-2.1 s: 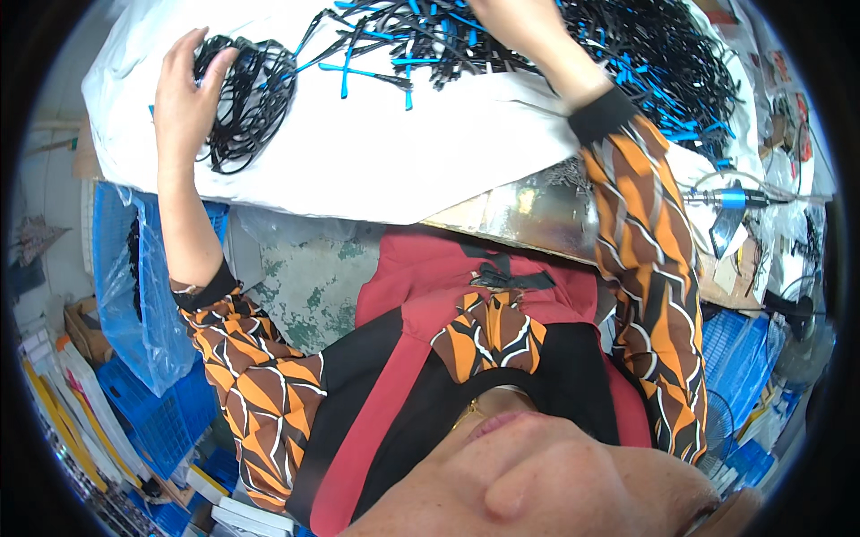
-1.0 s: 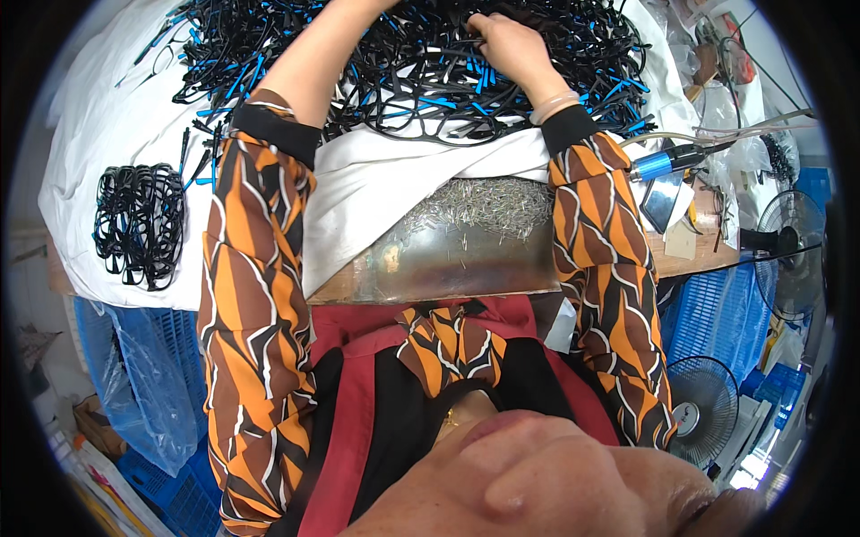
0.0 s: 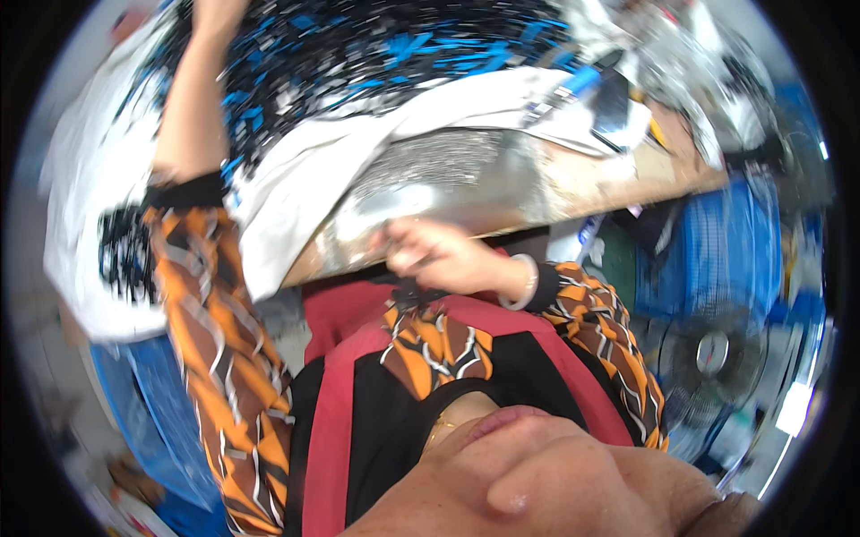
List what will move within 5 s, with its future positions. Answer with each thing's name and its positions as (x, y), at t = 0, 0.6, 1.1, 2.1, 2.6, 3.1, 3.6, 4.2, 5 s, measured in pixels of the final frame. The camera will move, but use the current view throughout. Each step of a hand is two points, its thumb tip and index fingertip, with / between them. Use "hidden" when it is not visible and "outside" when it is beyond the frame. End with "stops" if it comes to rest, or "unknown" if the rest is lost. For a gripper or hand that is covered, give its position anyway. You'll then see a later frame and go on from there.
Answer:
black eyeglass frame: hidden hidden (261, 4) (368, 252) (382, 273) (385, 277) (389, 283) (392, 283) (406, 279)
pair of black and blue temple arms: hidden (414, 176) (410, 184) (436, 163) (416, 190) (415, 205) (422, 201) (427, 201) (431, 184)
left hand: outside outside outside/(271, 2) (350, 196)/(401, 237) (381, 227)/(421, 247) (383, 228)/(422, 249) (387, 233)/(427, 251) (387, 234)/(432, 254) (394, 233)/(441, 256)
right hand: (394, 268)/(372, 250) (415, 203)/(416, 189) (418, 202)/(418, 188) (423, 187)/(423, 185) (402, 206)/(412, 191) (405, 217)/(416, 217) (412, 212)/(420, 199) (410, 217)/(413, 202) (407, 208)/(416, 192)

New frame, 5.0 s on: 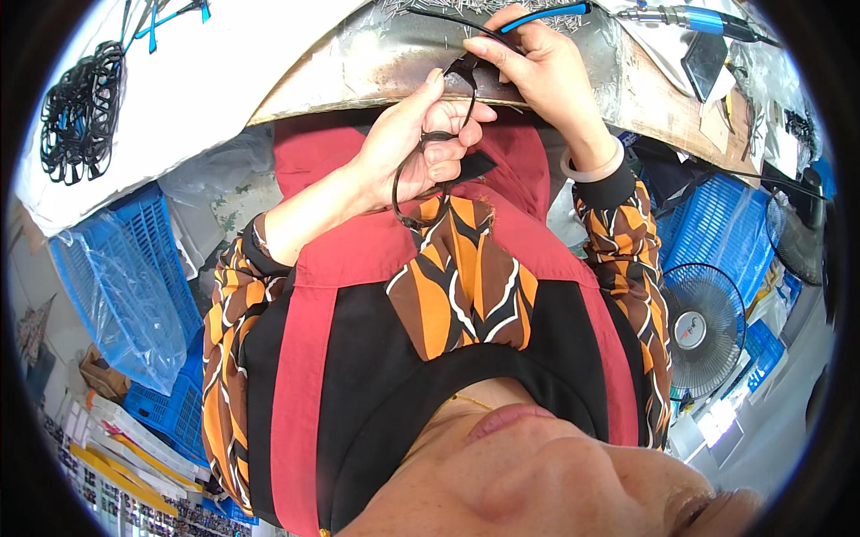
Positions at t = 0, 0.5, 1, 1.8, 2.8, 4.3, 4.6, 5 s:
black eyeglass frame: (433, 136) (426, 141) (401, 109) (303, 86) (403, 170) (391, 128) (392, 121) (391, 116)
pair of black and blue temple arms: (504, 26) (513, 23) (541, 34) hidden hidden hidden hidden hidden
blue and black electric screwdriver: (704, 20) (704, 20) (704, 20) (704, 20) outside (640, 10) (630, 3) outside
left hand: (431, 71)/(488, 118) (419, 56)/(485, 106) (441, 118)/(369, 91) (247, 73)/(262, 18) (453, 98)/(478, 124) (419, 123)/(414, 110) (427, 134)/(417, 122) (424, 138)/(413, 124)
right hand: (460, 44)/(477, 28) (482, 49)/(493, 41) (500, 18)/(515, 9) outside outside outside outside outside

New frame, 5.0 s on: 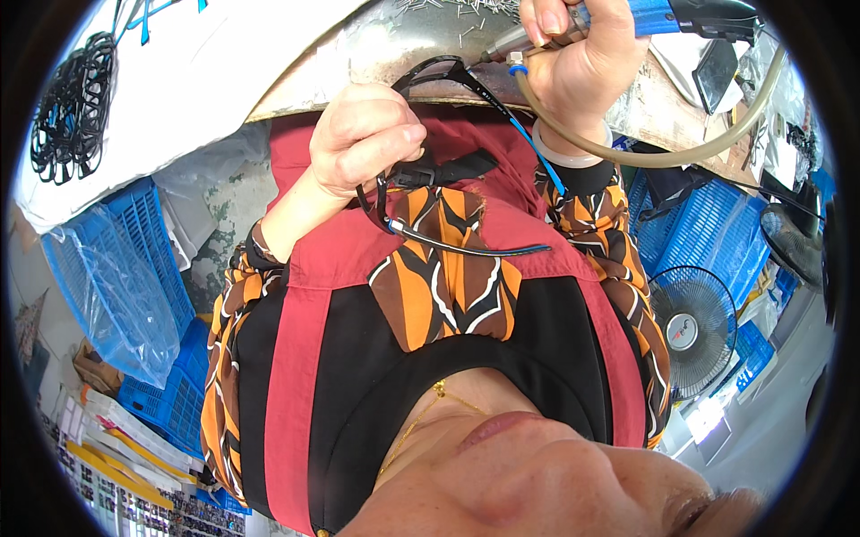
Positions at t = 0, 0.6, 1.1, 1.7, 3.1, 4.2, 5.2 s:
black eyeglass frame: (398, 121) (391, 143) (177, 83) stops
black eyeglass frame: hidden hidden hidden hidden hidden (440, 139) (389, 54)
pair of black and blue temple arms: hidden hidden hidden hidden hidden (571, 29) (527, 12)
blue and black electric screwdriver: (652, 15) (652, 31) (735, 47) stops
left hand: (426, 139)/(419, 129) (419, 169)/(417, 162) outside outside unknown

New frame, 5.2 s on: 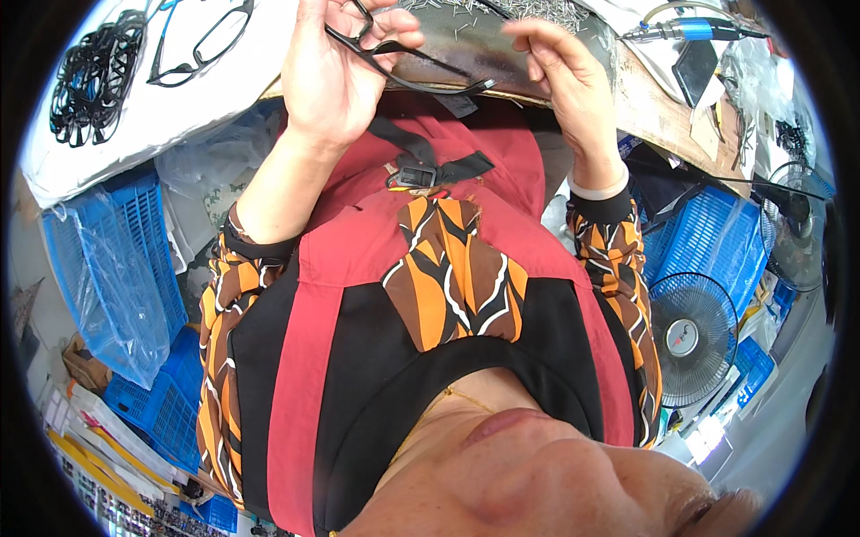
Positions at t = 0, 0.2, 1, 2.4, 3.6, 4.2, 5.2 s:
black eyeglass frame: (376, 48) (390, 56) (397, 103) (307, 27) (410, 159) stops
pair of black and blue temple arms: (497, 11) (580, 12) (519, 94) hidden hidden hidden hidden
blue and black electric screwdriver: (696, 30) (696, 30) (696, 30) (696, 30) outside (650, 52) (612, 58)
left hand: outside (335, 23)/(332, 1) (430, 128)/(368, 92) (165, 28)/outside (461, 93)/(478, 125) (457, 82)/(480, 113) (460, 86)/(492, 119)
right hand: (528, 42)/(503, 19) (564, 26)/outside (466, 141)/(461, 135) (465, 30)/(465, 10) outside (623, 24)/(643, 15) (561, 35)/(602, 7)

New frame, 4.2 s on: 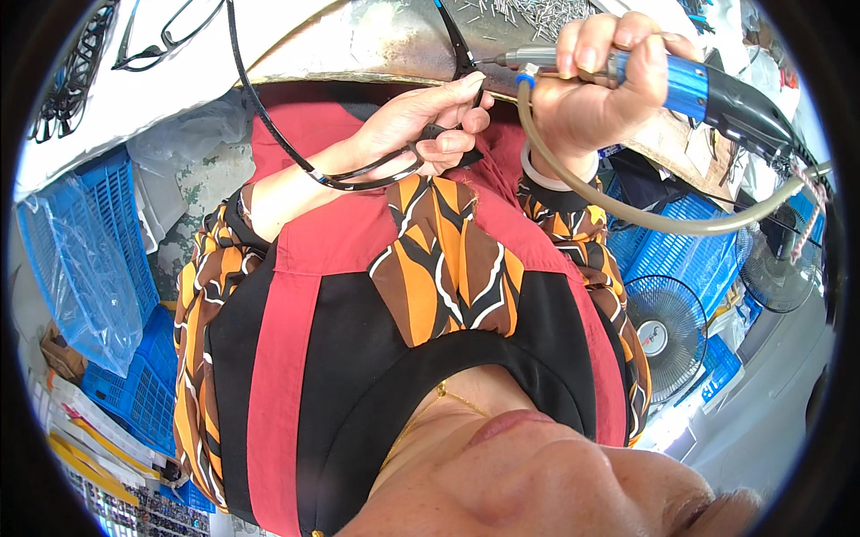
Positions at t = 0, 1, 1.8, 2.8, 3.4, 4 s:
black eyeglass frame: (414, 145) (412, 149) (403, 102) (403, 117) (148, 192) (154, 109)
blue and black electric screwdriver: (683, 87) (650, 90) (684, 30) (643, 7) (756, 78) (756, 78)
left hand: (466, 75)/(486, 110) (468, 78)/(498, 117) (435, 112)/(440, 96) (429, 123)/(428, 116) (224, 179)/(191, 178) (215, 71)/(191, 70)
right hand: (658, 49)/(680, 45) (597, 51)/(645, 31) outside outside (699, 32)/(755, 65) unknown

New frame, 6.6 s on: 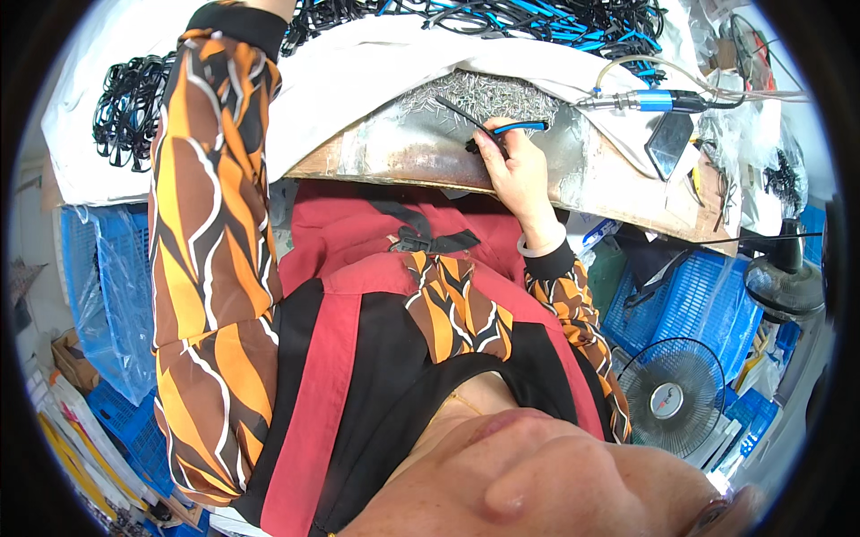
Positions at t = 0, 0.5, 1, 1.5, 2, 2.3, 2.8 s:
black eyeglass frame: hidden hidden hidden (392, 275) (427, 183) (431, 185) (387, 159)
pair of black and blue temple arms: (492, 130) (495, 124) (501, 118) (558, 125) (540, 132) (525, 137) (509, 122)
left hand: outside outside outside (388, 148)/(471, 218) (451, 204)/(412, 177) (456, 215)/(417, 194) (389, 156)/(355, 135)
right hand: (476, 138)/(484, 127) (477, 132)/(486, 121) (481, 125)/(490, 114) (527, 109)/(539, 95) (513, 110)/(530, 101) (495, 110)/(508, 106) (502, 104)/(500, 102)

